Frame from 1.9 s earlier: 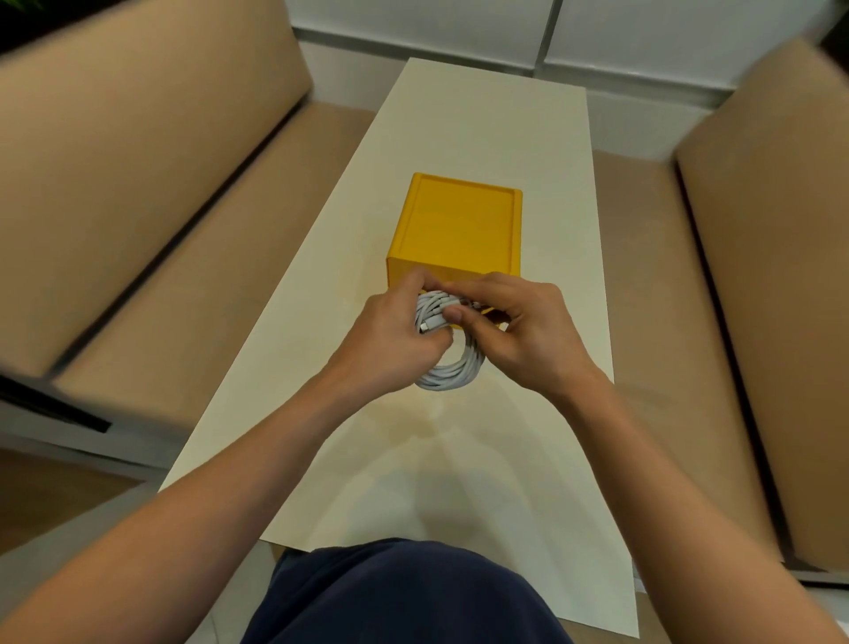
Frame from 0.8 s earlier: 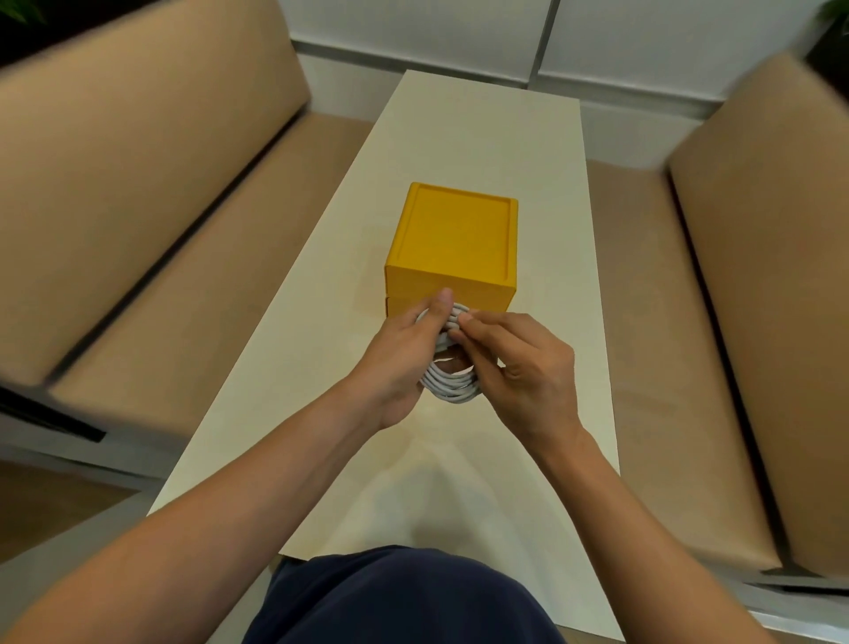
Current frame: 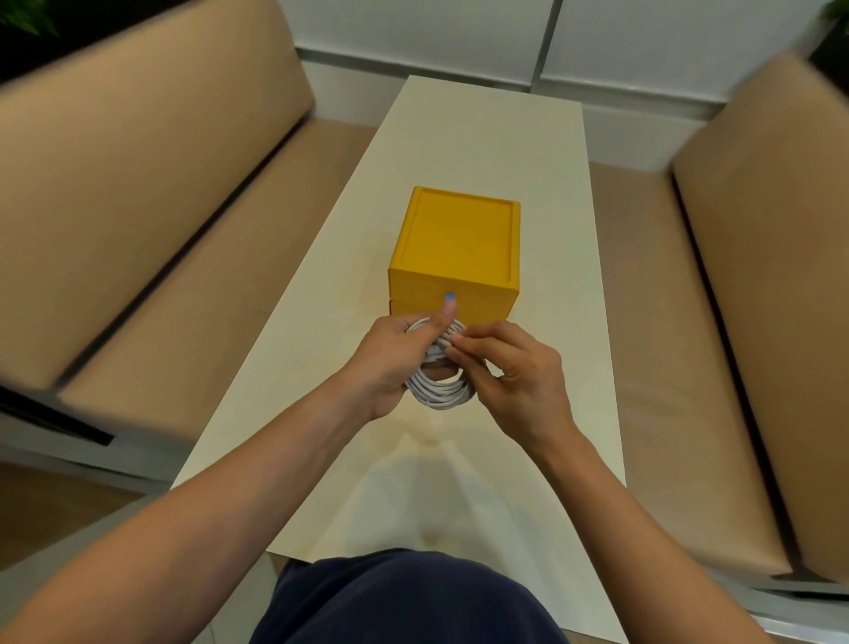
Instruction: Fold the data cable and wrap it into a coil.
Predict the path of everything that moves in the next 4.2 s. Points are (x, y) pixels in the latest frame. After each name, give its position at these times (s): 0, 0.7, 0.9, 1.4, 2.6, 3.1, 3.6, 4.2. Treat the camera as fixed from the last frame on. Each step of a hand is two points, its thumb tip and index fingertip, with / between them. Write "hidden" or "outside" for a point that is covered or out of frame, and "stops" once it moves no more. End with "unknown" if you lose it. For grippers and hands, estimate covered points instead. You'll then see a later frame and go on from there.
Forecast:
coiled white data cable: (440, 365) (438, 369) (437, 367) (434, 357) (444, 345) (440, 347) (437, 358) (440, 377)
left hand: (453, 304)/(462, 333) (459, 310)/(465, 334) (459, 312)/(465, 330) (454, 303)/(454, 318) (453, 318)/(458, 313) (447, 365)/(444, 311) (444, 364)/(442, 315) (423, 365)/(421, 341)
right hand: (459, 349)/(460, 339) (455, 351)/(451, 342) (451, 351)/(448, 340) (459, 342)/(453, 327) (464, 335)/(468, 318) (458, 339)/(461, 326) (453, 352)/(454, 340) (449, 367)/(452, 355)

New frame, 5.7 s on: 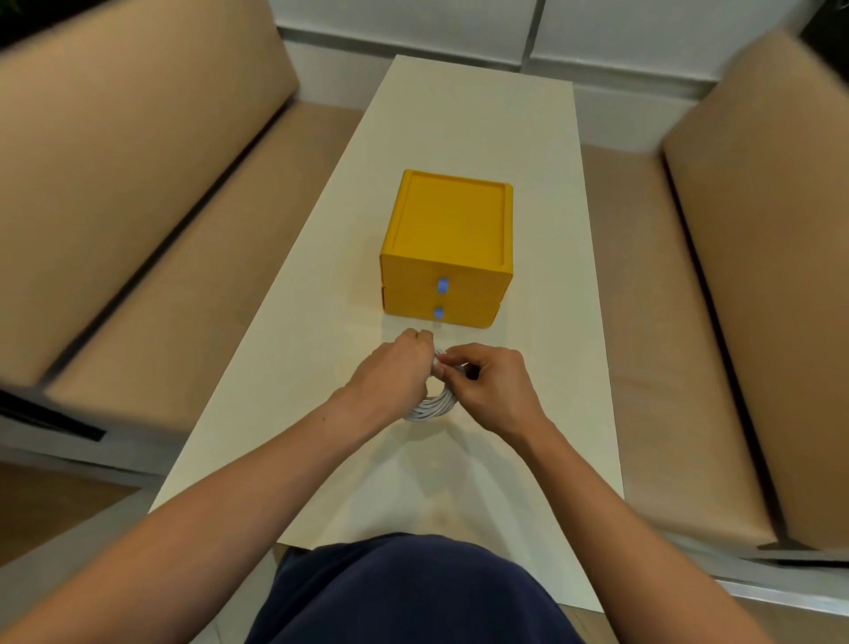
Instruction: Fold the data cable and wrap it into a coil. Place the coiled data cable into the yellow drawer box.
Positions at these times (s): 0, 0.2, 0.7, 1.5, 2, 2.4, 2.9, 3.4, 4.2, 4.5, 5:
coiled white data cable: (435, 389) (439, 390) (443, 360) (441, 359) (443, 365) (442, 364) (453, 352) (452, 383) (435, 407) (436, 417) (428, 426)
left hand: (410, 373)/(420, 355) (415, 384)/(434, 354) (442, 373)/(422, 330) (439, 358)/(426, 339) (437, 363)/(429, 342) (438, 361)/(437, 347) (460, 391)/(444, 313) (420, 385)/(441, 355) (425, 413)/(429, 405) (423, 414)/(412, 403) (410, 413)/(410, 397)
right hand: (437, 365)/(437, 361) (441, 370)/(440, 364) (460, 349)/(459, 339) (466, 348)/(468, 336) (466, 353)/(468, 342) (466, 352)/(469, 338) (474, 341)/(475, 332) (463, 367)/(462, 365) (439, 411)/(445, 433) (443, 412)/(457, 453) (448, 422)/(455, 406)

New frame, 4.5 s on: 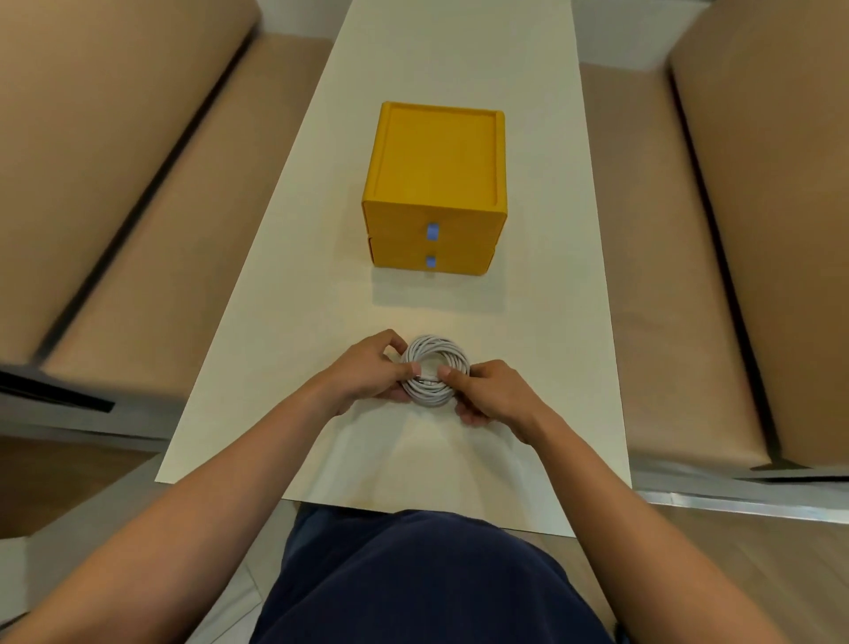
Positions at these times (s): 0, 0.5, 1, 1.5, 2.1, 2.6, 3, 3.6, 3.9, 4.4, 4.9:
coiled white data cable: (434, 369) (426, 378) (428, 379) (428, 379) (428, 379) (428, 379) (427, 380) (425, 387) (435, 389) (437, 265) (427, 287)
lower yellow drawer with blue tab: (431, 258) (431, 258) (431, 258) (431, 258) (429, 271) (430, 296) stops
left hand: (421, 367)/(408, 357) (407, 367)/(406, 350) (364, 307)/(365, 287) (395, 209)/(401, 175) stops
right hand: (441, 364)/(457, 403) (446, 373)/(453, 357) (472, 334)/(474, 321) (441, 246)/(436, 274) (427, 285)/(420, 299) (428, 332)/(431, 359) (436, 364)/(461, 350) (443, 381)/(440, 386) (454, 381)/(448, 364) (460, 258)/(453, 246) (443, 275)/(454, 281)

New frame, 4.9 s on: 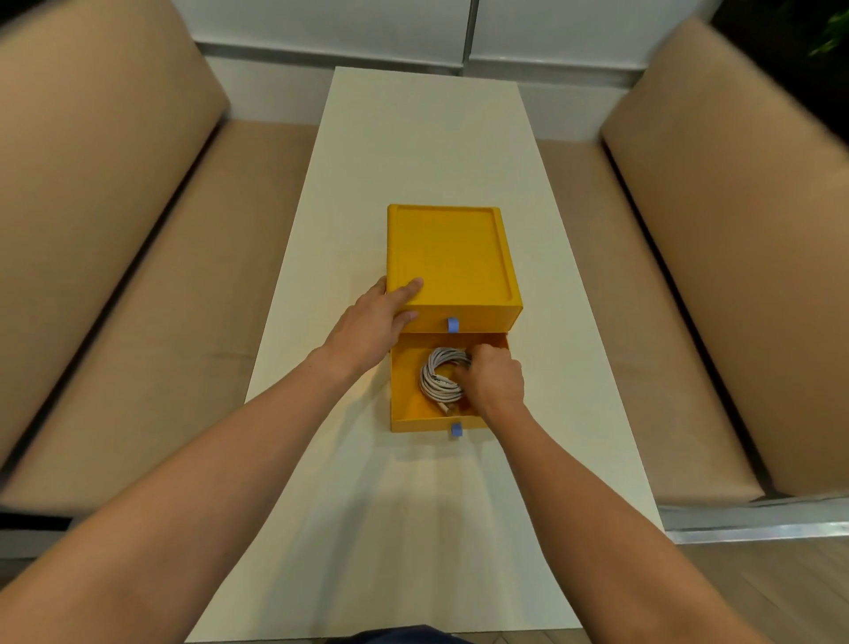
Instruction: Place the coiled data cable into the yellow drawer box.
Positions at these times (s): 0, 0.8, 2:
lower yellow drawer with blue tab: (448, 388) (448, 388) (447, 347)
right hand: (459, 363)/(469, 367) (499, 401)/(531, 360) (480, 341)/(502, 330)

